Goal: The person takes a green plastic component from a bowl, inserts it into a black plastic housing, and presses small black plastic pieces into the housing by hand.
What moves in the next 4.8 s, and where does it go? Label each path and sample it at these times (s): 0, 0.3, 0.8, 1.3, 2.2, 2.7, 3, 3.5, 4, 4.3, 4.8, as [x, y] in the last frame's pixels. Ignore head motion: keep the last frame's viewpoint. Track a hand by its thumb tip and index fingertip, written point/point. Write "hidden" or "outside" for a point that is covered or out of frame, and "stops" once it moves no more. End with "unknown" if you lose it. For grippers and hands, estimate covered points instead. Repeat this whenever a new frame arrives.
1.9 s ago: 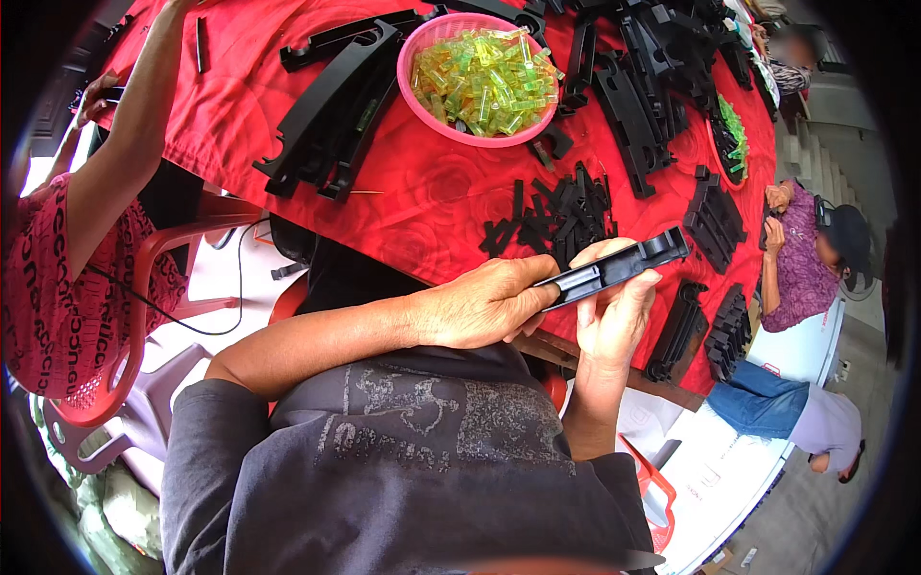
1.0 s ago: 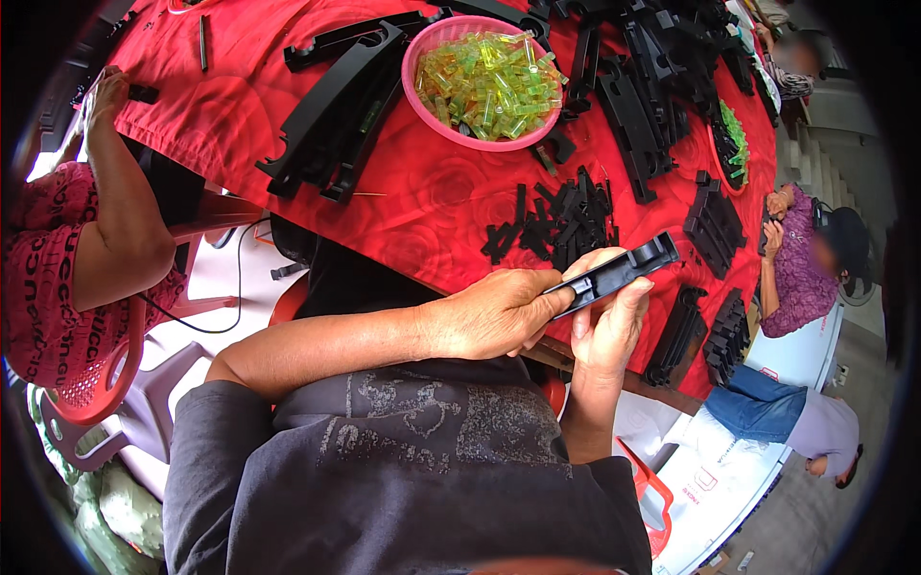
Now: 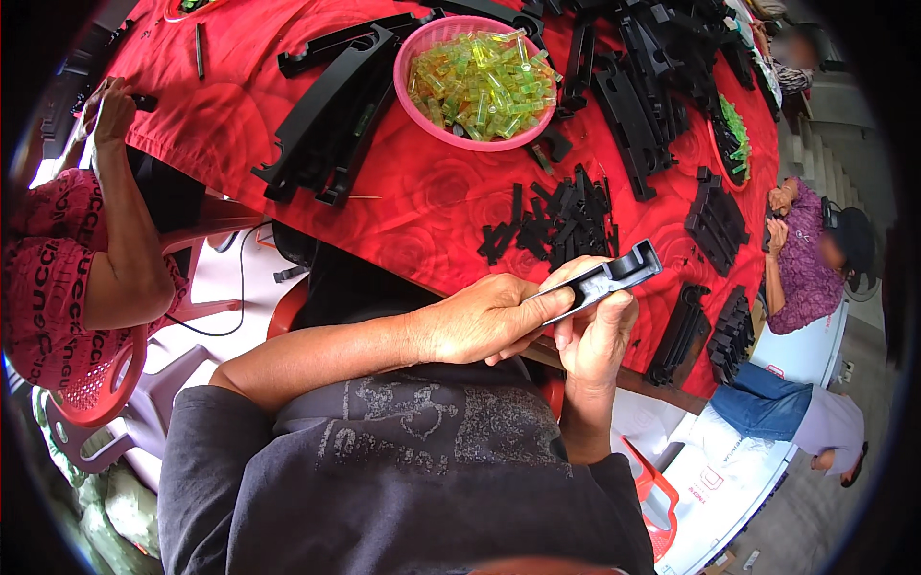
black plastic housing: [593, 285] [588, 291] [600, 284] [614, 284] [621, 294] [612, 287] [587, 280] [555, 288] [554, 294] [554, 299] [560, 307]
left hand: [565, 290]/[518, 350] [562, 299]/[536, 356] [574, 294]/[551, 338] [583, 295]/[568, 322] [566, 320]/[570, 326] [568, 308]/[562, 316] [539, 291]/[536, 278] [516, 293]/[515, 278] [516, 297]/[529, 288] [521, 301]/[532, 297] [522, 308]/[531, 312]
right hand: [633, 301]/[567, 271] [623, 309]/[556, 288] [641, 297]/[576, 273] [658, 301]/[590, 275] [692, 302]/[622, 269] [673, 296]/[614, 261] [631, 281]/[665, 233] [583, 287]/[574, 271] [589, 291]/[578, 279] [583, 296]/[576, 287] [590, 306]/[584, 298]

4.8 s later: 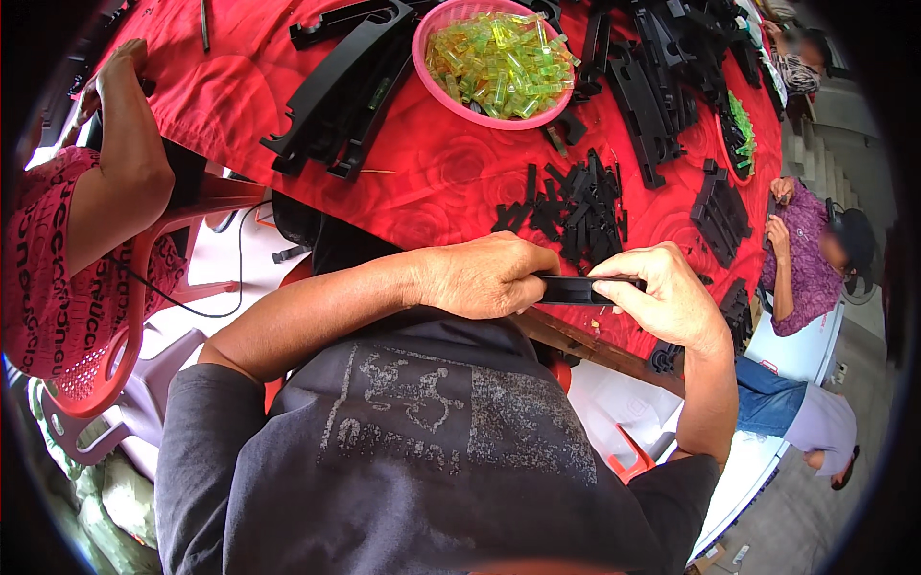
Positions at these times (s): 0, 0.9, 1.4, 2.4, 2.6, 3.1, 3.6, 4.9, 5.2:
black plastic housing: [573, 289] [572, 260] [541, 182] [564, 121] [562, 118] [562, 117] [565, 117] [574, 127] [573, 127]
left hand: [536, 288]/[543, 293] [517, 233]/[508, 185] [543, 185]/[540, 163] [566, 134]/[566, 120] [565, 127]/[562, 123] [563, 123]/[567, 132] [562, 129]/[568, 133] [570, 149]/[562, 154] [571, 139]/[562, 132]
right hand: [603, 289]/[596, 280] [621, 272]/[614, 262] [588, 229]/[583, 217] [552, 180]/[577, 168] [550, 180]/[576, 170] [565, 179]/[573, 177] [536, 188]/[570, 173] [553, 185]/[579, 175] [557, 183]/[575, 175]

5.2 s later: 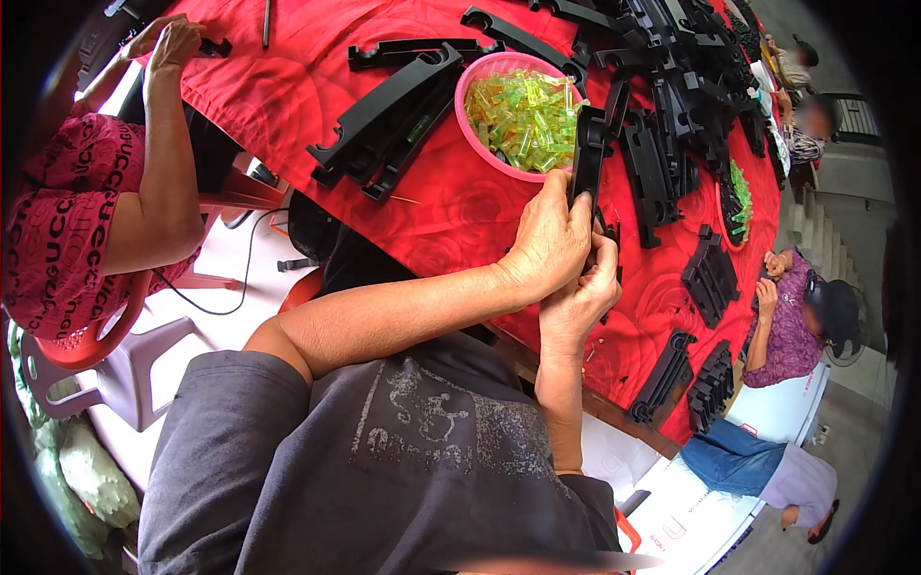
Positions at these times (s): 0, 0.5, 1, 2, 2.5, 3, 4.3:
black plastic housing: [584, 185] [586, 179] [572, 175] [570, 178] [561, 175] [596, 191] [619, 202]
left hand: [581, 195]/[573, 189] [583, 185]/[574, 192] [568, 179]/[564, 190] [564, 181]/[568, 186] [558, 181]/[566, 182] [581, 204]/[558, 135] [600, 256]/[605, 227]
right hand: [564, 234]/[580, 229] [563, 231]/[582, 225] [569, 236]/[571, 234] [563, 239]/[566, 234] [566, 235]/[569, 235] [601, 248]/[599, 250] [627, 265]/[628, 266]

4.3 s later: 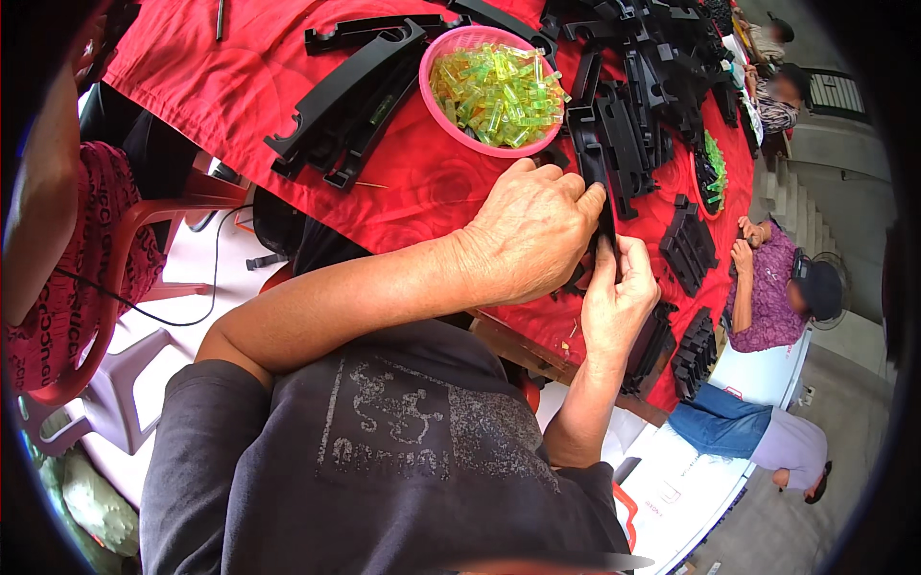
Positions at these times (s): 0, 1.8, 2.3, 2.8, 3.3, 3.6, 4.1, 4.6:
black plastic housing: [594, 175] [574, 246] [563, 269] [551, 296] [551, 297] [549, 298] [544, 302] [539, 304]
left hand: [578, 231]/[582, 201] [546, 229]/[552, 224] [529, 253]/[533, 256] [517, 286]/[523, 288] [519, 289]/[523, 290] [519, 291]/[523, 293] [509, 290]/[518, 288] [504, 291]/[510, 286]
right hand: [606, 239]/[607, 240] [601, 270]/[598, 271] [590, 288]/[587, 291] [580, 310]/[578, 308] [579, 310]/[578, 310] [578, 313]/[577, 312] [573, 314]/[573, 312] [569, 314]/[569, 313]

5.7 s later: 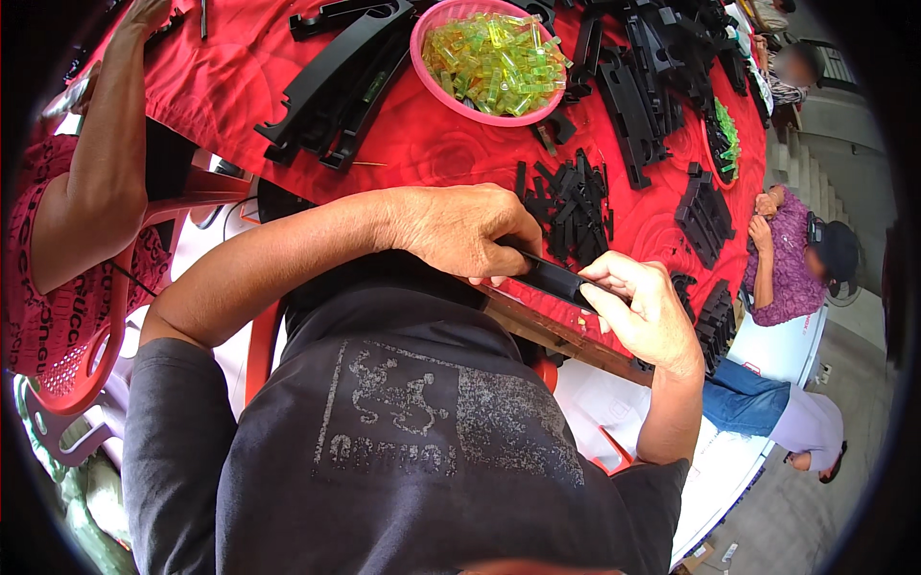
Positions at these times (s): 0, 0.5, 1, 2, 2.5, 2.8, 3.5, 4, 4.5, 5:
black plastic housing: [555, 279] [553, 282] [552, 282] [552, 286] [550, 283] [549, 280] [545, 279] [544, 280] [545, 281] [537, 293]
left hand: [522, 272]/[527, 265] [520, 274]/[522, 272] [518, 271]/[522, 266] [515, 273]/[515, 273] [505, 269]/[510, 267] [505, 265]/[513, 262] [508, 270]/[510, 261] [508, 268]/[509, 260] [519, 275]/[508, 263] [496, 281]/[494, 268]
right hand: [588, 292]/[585, 287] [588, 294]/[584, 291] [586, 294]/[584, 289] [586, 299]/[580, 296] [584, 295]/[576, 288] [581, 296]/[570, 283] [568, 290]/[570, 285] [568, 290]/[569, 287] [565, 291]/[563, 287] [546, 307]/[538, 292]

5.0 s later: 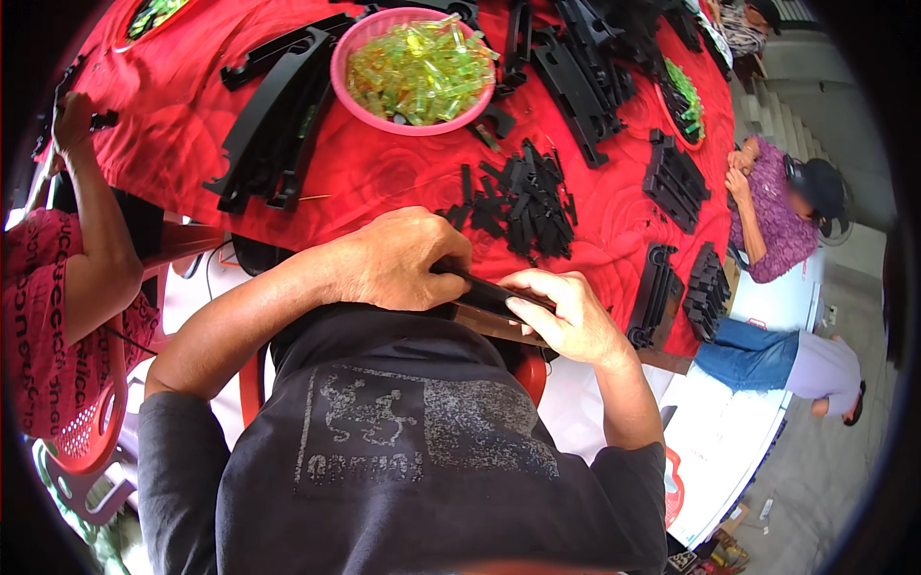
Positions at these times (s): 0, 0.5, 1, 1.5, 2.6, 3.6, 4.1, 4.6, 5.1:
black plastic housing: [486, 296] [527, 280] [649, 284] [647, 282] [643, 290] stops
black plastic housing: [571, 98] [571, 98] [571, 98] [571, 98] [565, 86] [620, 154] [578, 166] [568, 170] [571, 160]
small green plastic vial: hidden hidden hidden hidden hidden hidden [553, 203] [511, 192] [492, 183]
left hand: [454, 288]/[452, 276] [506, 274]/[501, 220] [480, 240]/[472, 220] [446, 239]/[443, 226] [431, 216]/[430, 208] [429, 217]/[431, 209] [452, 220]/[453, 206] [493, 220]/[473, 156] [499, 208]/[495, 182]
right hand: [512, 305]/[503, 291] [553, 299]/[549, 280] [640, 308]/[644, 305] [633, 299]/[660, 290] [560, 125]/[584, 107] [619, 168]/[619, 160] [558, 174]/[568, 184] [532, 181]/[538, 178] [506, 184]/[530, 174]

